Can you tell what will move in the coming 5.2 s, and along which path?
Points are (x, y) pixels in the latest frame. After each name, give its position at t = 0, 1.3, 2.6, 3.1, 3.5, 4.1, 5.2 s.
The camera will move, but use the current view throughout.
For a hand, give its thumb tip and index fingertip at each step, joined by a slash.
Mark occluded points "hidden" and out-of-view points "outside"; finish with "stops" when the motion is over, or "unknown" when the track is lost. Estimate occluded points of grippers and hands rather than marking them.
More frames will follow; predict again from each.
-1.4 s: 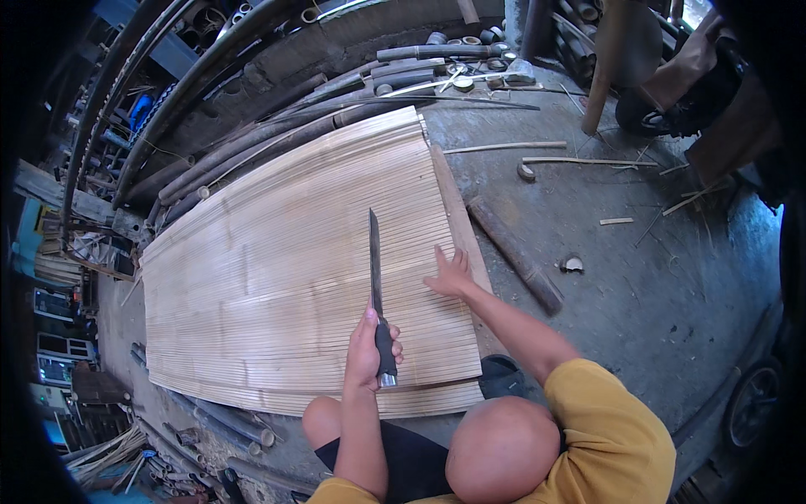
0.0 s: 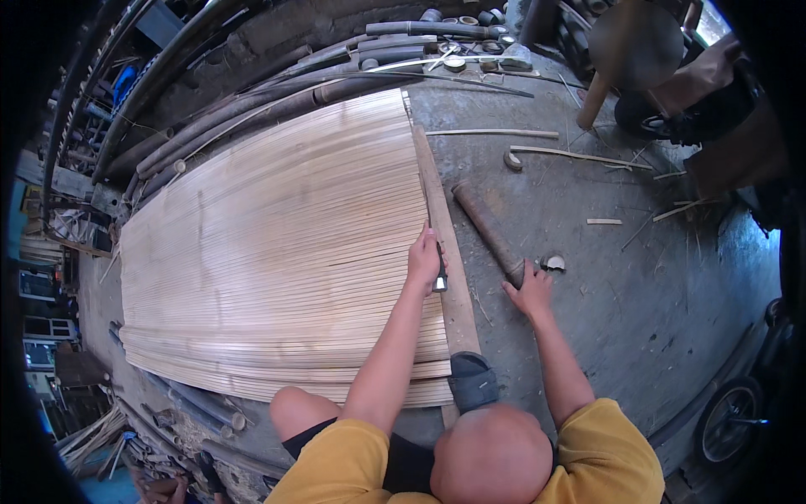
long knife with black handle: (429, 233) (436, 245) (443, 247) (443, 264) (439, 253) (440, 275) (440, 287)
thick dark bamboo club: (491, 236) (419, 161) (455, 82) (567, 149) (428, 121) (622, 165) (450, 203)
left hand: (433, 231)/(435, 228) (437, 241)/(435, 236) (446, 258)/(435, 246) (446, 274)/(438, 262) (445, 258)/(442, 252) (446, 287)/(439, 276) (443, 293)/(438, 282)
right hand: (510, 286)/(531, 261) (465, 224)/(462, 176) (472, 175)/(483, 112) (507, 216)/(517, 174) (464, 211)/(468, 146) (513, 218)/(529, 170) (477, 271)/(475, 224)

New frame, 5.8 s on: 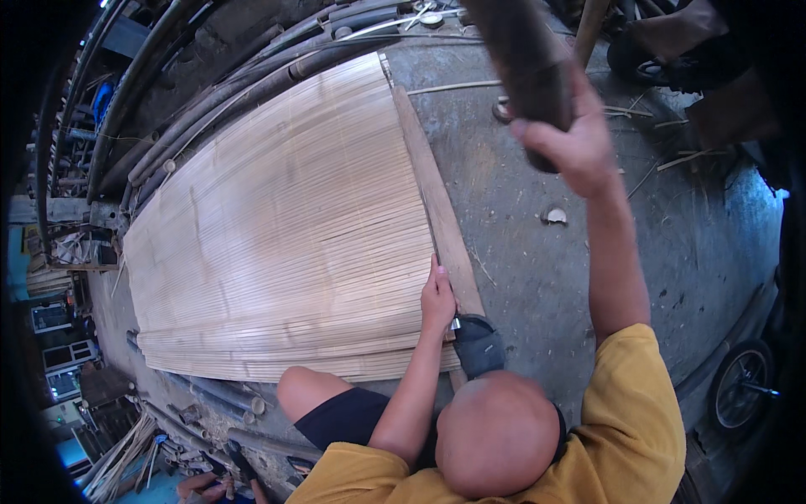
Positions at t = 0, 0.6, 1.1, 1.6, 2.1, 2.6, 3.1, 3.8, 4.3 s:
long knife with black handle: (437, 258) (440, 261) (400, 286) (326, 280) (396, 249) (422, 193) (419, 196) (426, 208) (425, 202)
thick dark bamboo club: (523, 57) (432, 163) (457, 222) (457, 222) (457, 222) (454, 190) (456, 182) (598, 60) (408, 29)
pale bamboo slat mat: (290, 229) (290, 229) (290, 229) (265, 242) (286, 224) stops
left hand: (443, 269)/(435, 257) (444, 270)/(436, 258) (397, 299)/(397, 282) (314, 313)/(326, 287) (390, 257)/(395, 244) (422, 190)/(419, 184) (421, 195)/(422, 190) (431, 210)/(427, 201) (431, 208)/(422, 198)
right hand: (517, 128)/(534, 46) (476, 247)/(481, 193) (433, 237)/(441, 196) (392, 248)/(393, 246) (453, 308)/(463, 298) (486, 255)/(506, 227) (481, 259)/(501, 236) (489, 123)/(539, 66) (450, 131)/(463, 67)

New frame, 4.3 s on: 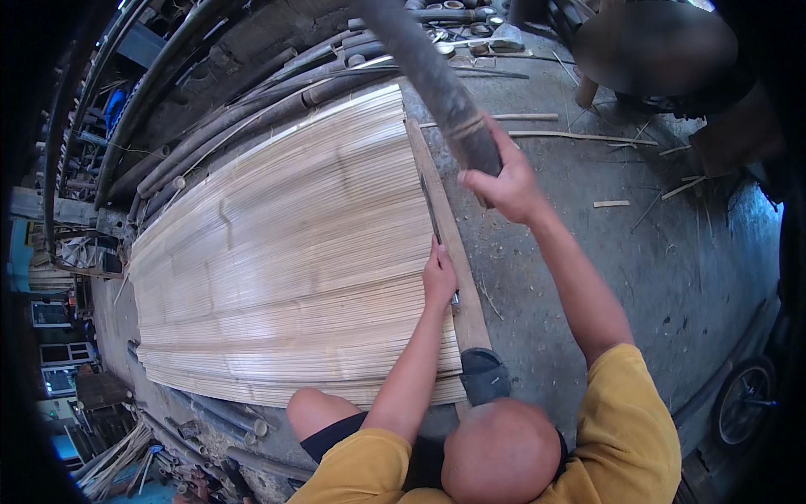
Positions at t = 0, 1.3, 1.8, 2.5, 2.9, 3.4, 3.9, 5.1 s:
long knife with black handle: (437, 238) (441, 264) (446, 261) (448, 277) (447, 276) (445, 287) (450, 292) (379, 301)
thick dark bamboo club: (435, 82) (636, 88) (431, 142) (452, 205) (479, 99) (446, 219) (590, 115) (501, 236)
left hand: (443, 245)/(434, 235) (445, 269)/(439, 258) (449, 268)/(444, 257) (448, 281)/(442, 269) (455, 283)/(448, 271) (450, 294)/(444, 282) (455, 298)/(448, 288) (370, 311)/(385, 323)
right hand: (466, 177)/(480, 112) (593, 100)/(596, 53) (476, 226)/(481, 169) (486, 256)/(489, 211) (499, 179)/(512, 109) (490, 273)/(489, 228) (556, 158)/(562, 87) (422, 248)/(433, 212)

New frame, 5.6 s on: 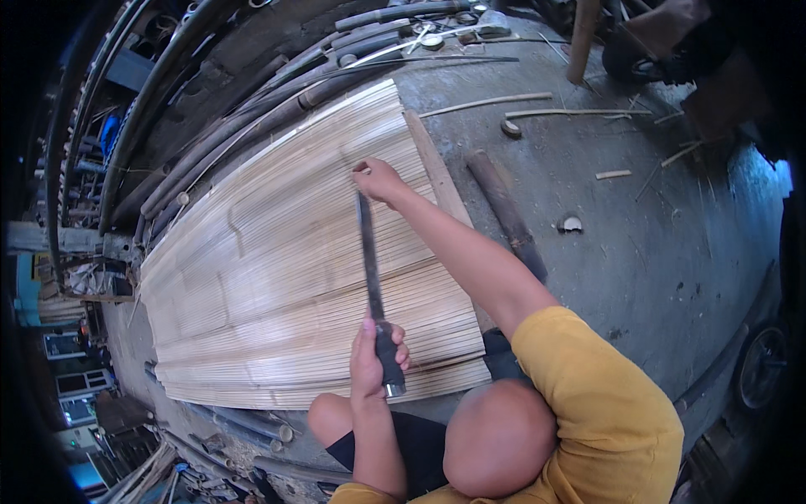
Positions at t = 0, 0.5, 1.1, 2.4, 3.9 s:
long knife with black handle: (375, 297) (347, 312) (403, 278) (447, 234) (450, 239)
thick dark bamboo club: (505, 214) (505, 214) (505, 214) (529, 55) (422, 74)
left hand: (361, 320)/(384, 316) (330, 340)/(364, 347) (400, 287)/(405, 274) (451, 237)/(447, 229) (459, 242)/(453, 236)
right hand: (363, 179)/(364, 174) (420, 176)/(433, 165) (459, 188)/(471, 158) (524, 119)/(545, 60) (472, 153)/(476, 88)

